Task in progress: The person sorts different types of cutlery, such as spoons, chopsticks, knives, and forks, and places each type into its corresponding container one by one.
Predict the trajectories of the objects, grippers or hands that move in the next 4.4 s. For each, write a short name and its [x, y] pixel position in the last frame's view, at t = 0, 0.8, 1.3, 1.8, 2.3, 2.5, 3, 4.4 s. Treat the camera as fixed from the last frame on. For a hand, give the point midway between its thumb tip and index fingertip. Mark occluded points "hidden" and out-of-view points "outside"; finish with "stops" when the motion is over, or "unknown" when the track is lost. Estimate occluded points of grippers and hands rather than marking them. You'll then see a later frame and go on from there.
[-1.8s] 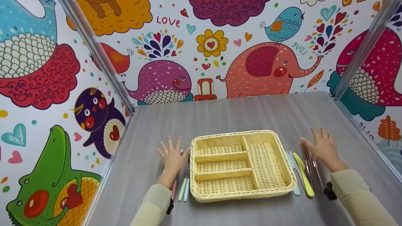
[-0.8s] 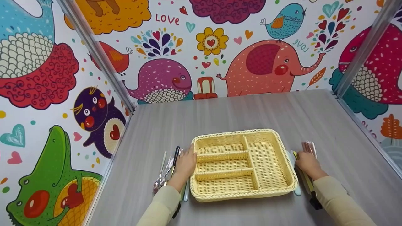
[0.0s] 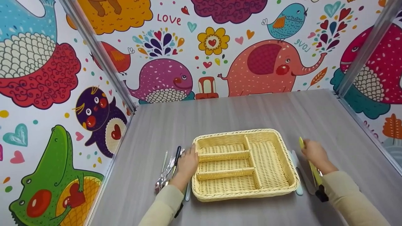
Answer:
yellow plastic knife: [311, 163] [230, 164] [230, 172] [230, 179] [230, 186] stops
right hand: [302, 148] [221, 165] [217, 184] [225, 188] [230, 185] [253, 150] [302, 151] [300, 171]

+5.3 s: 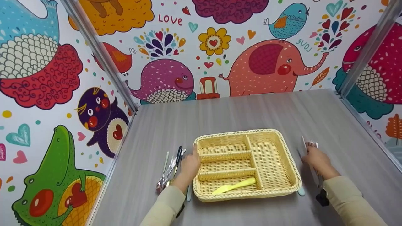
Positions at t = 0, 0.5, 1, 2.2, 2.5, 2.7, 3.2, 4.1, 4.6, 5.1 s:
gray plastic knife: [310, 157] [280, 138] [233, 161] [228, 185] stops
light blue plastic knife: [301, 190] [301, 190] [301, 190] [301, 190] [301, 190] [301, 190] [301, 190] hidden hidden [303, 162]
right hand: [307, 158] [278, 138] [229, 164] [234, 188] [234, 185] [244, 164] [297, 152] unknown

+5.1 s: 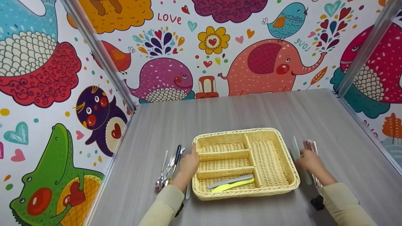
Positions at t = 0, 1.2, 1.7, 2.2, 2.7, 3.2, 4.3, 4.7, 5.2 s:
light blue plastic knife: [301, 161] [225, 176] [228, 186] [232, 187] stops
left hand: [195, 150] [195, 150] [195, 150] [195, 150] [195, 150] [195, 150] [157, 173] [162, 174] [160, 164]
right hand: [300, 162] [227, 179] [234, 186] [234, 182] [275, 143] [286, 156] stops

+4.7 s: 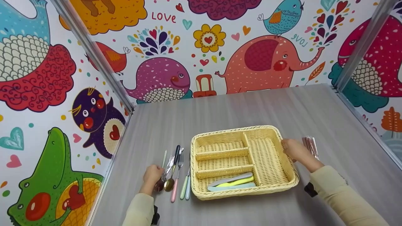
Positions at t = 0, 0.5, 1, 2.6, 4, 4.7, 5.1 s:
silver spoon with pale green handle: [163, 168] [161, 161] [193, 134] hidden [211, 150] stops
plastic-wrapped spoon with pink bunny handle: [169, 166] [169, 166] [169, 166] [169, 166] hidden [166, 157] [173, 139]
left hand: [161, 175] [159, 165] [193, 140] [223, 145] unknown

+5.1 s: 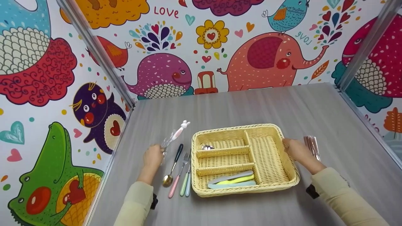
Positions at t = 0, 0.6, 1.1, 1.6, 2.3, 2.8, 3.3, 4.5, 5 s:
plastic-wrapped spoon with pink bunny handle: [174, 136] [221, 131] [226, 140] [223, 143] stops
gold spoon with navy handle: [174, 164] [174, 164] [174, 164] [174, 164] [174, 164] [174, 164] hidden [175, 146] [203, 125]
left hand: [163, 153] [202, 135] [209, 140] [209, 146] [182, 129] [162, 169] unknown

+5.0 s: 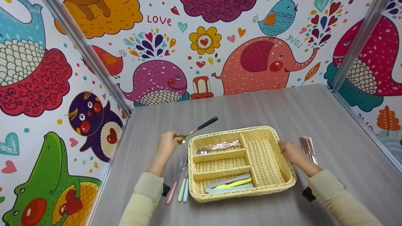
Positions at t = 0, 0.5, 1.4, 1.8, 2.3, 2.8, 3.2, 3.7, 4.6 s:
gold spoon with navy handle: [196, 130] [219, 144] [224, 149] [221, 150] stops
fork with pink handle: [176, 182] [176, 182] [176, 182] [176, 182] [176, 182] [176, 183] [176, 183] [176, 182] [205, 158]
left hand: [180, 142] [204, 146] [203, 149] [203, 145] [184, 142] [175, 189] [174, 192] [175, 193] [205, 163]

